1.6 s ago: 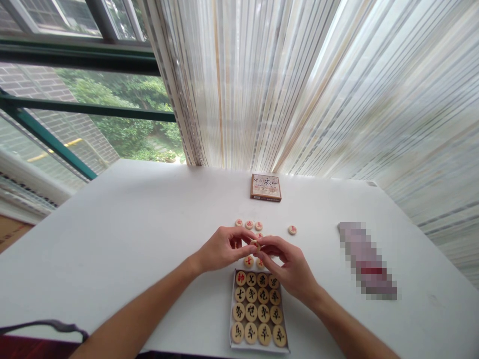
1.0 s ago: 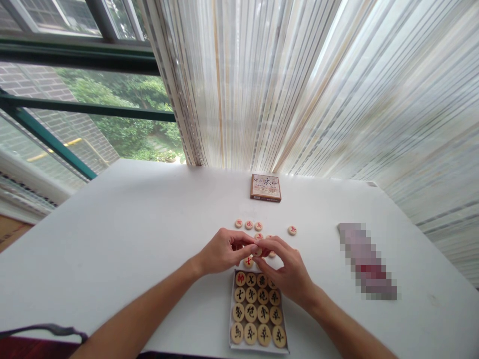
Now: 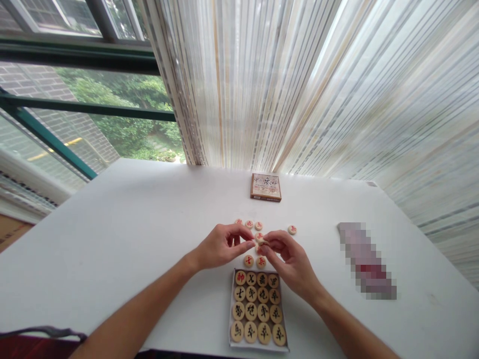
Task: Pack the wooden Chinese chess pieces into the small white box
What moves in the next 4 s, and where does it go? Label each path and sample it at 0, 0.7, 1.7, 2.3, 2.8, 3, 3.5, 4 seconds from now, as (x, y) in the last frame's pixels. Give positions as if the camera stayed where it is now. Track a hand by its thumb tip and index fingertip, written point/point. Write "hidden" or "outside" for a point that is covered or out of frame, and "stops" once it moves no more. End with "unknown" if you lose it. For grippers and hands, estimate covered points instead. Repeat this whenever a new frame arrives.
round wooden chess piece with red character: (259, 242) (261, 248) (259, 272) (251, 279) stops
left hand: (253, 245)/(253, 242) (244, 283)/(246, 271) (244, 283)/(245, 269) (242, 282)/(243, 270) (243, 281)/(243, 270) (244, 280)/(241, 268) (239, 237)/(237, 240) (233, 232)/(229, 234)
right hand: (264, 248)/(263, 240) (262, 250)/(261, 251) (260, 273)/(258, 276) (252, 282)/(253, 285) (255, 277)/(254, 282) (257, 273)/(256, 278) (277, 240)/(275, 242) (294, 224)/(293, 225)

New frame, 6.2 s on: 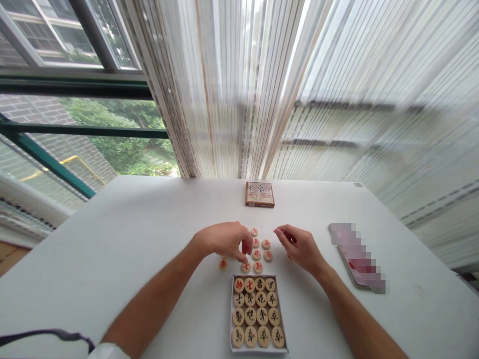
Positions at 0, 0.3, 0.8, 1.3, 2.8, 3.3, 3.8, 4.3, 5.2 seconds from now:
round wooden chess piece with red character: hidden hidden hidden hidden (233, 227) (262, 237) (265, 239) stops
left hand: (246, 262)/(249, 258) (247, 277)/(247, 268) (246, 271)/(246, 264) (246, 267)/(248, 261) (235, 233)/(235, 227) (266, 246)/(265, 237) (267, 249)/(266, 239) (265, 244)/(269, 239) (264, 240)/(269, 236)
right hand: (277, 232)/(276, 237) (274, 236)/(272, 241) (283, 229)/(281, 234) (284, 228)/(282, 232) (280, 231)/(278, 235) (269, 245)/(268, 237) stops

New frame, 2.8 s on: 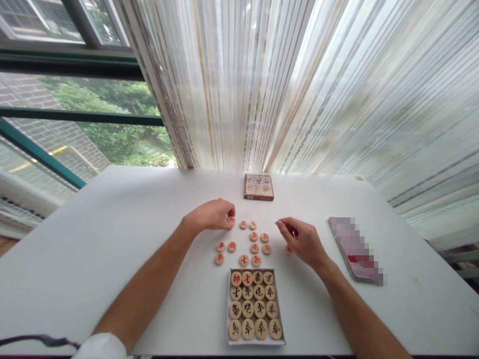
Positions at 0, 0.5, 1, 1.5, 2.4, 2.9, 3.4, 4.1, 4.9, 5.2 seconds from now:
round wooden chess piece with red character: (231, 219) (261, 230) (263, 232) stops
left hand: (232, 225)/(233, 220) (264, 239)/(263, 230) (266, 242)/(265, 232) (263, 238)/(267, 232) (263, 233)/(267, 229) (270, 237)/(265, 230) (270, 234)/(264, 231) (266, 234)/(267, 229) (273, 235)/(257, 241) (270, 233)/(257, 243)
right hand: (279, 224)/(277, 228) (268, 238)/(266, 230) (268, 236)/(267, 233) (266, 238)/(268, 231) (268, 238)/(268, 228) (266, 238)/(267, 231) stops

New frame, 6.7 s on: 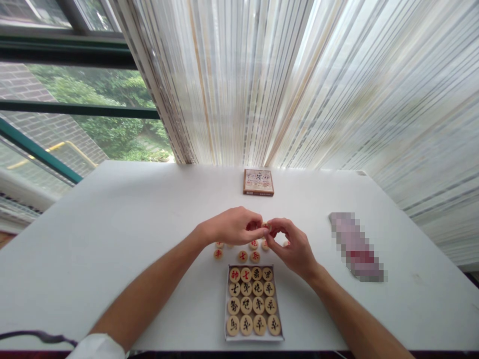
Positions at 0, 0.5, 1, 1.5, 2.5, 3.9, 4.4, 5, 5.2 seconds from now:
round wooden chess piece with red character: (266, 227) (265, 229) (266, 229) (266, 229) (266, 230) (256, 273) stops
left hand: (267, 233)/(255, 238) (271, 235)/(253, 238) (270, 231)/(255, 240) (269, 231)/(254, 241) (255, 251)/(254, 246) (248, 278)/(243, 263) (248, 277)/(243, 263) stops
right hand: (267, 235)/(269, 227) (268, 235)/(268, 229) (267, 235)/(268, 230) (266, 235)/(268, 231) (269, 232)/(267, 228) (260, 275)/(257, 276) (258, 280)/(256, 280) (259, 273)/(256, 276) (258, 274)/(255, 275)

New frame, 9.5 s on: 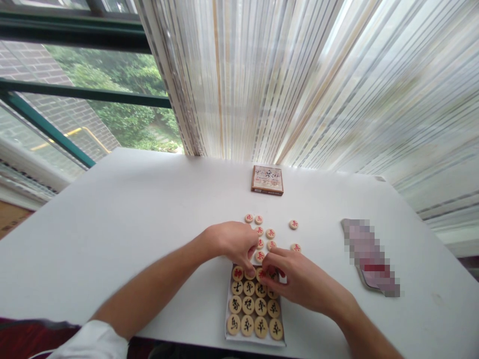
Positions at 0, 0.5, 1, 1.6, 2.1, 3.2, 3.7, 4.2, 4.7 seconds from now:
left hand: (252, 279)/(245, 261) (253, 276)/(245, 261) (242, 230)/(235, 231) (228, 219)/(230, 222) (231, 222)/(231, 224) (228, 224)/(229, 221) (225, 221)/(223, 221) (240, 244)/(240, 234) (255, 216)/(259, 211)
right hand: (265, 277)/(266, 278) (265, 275)/(268, 276) (274, 249)/(275, 254) (296, 221)/(296, 225) (302, 215)/(302, 220) (284, 228)/(281, 231) (297, 220)/(291, 217) (295, 223)/(288, 221) (302, 221)/(295, 218)

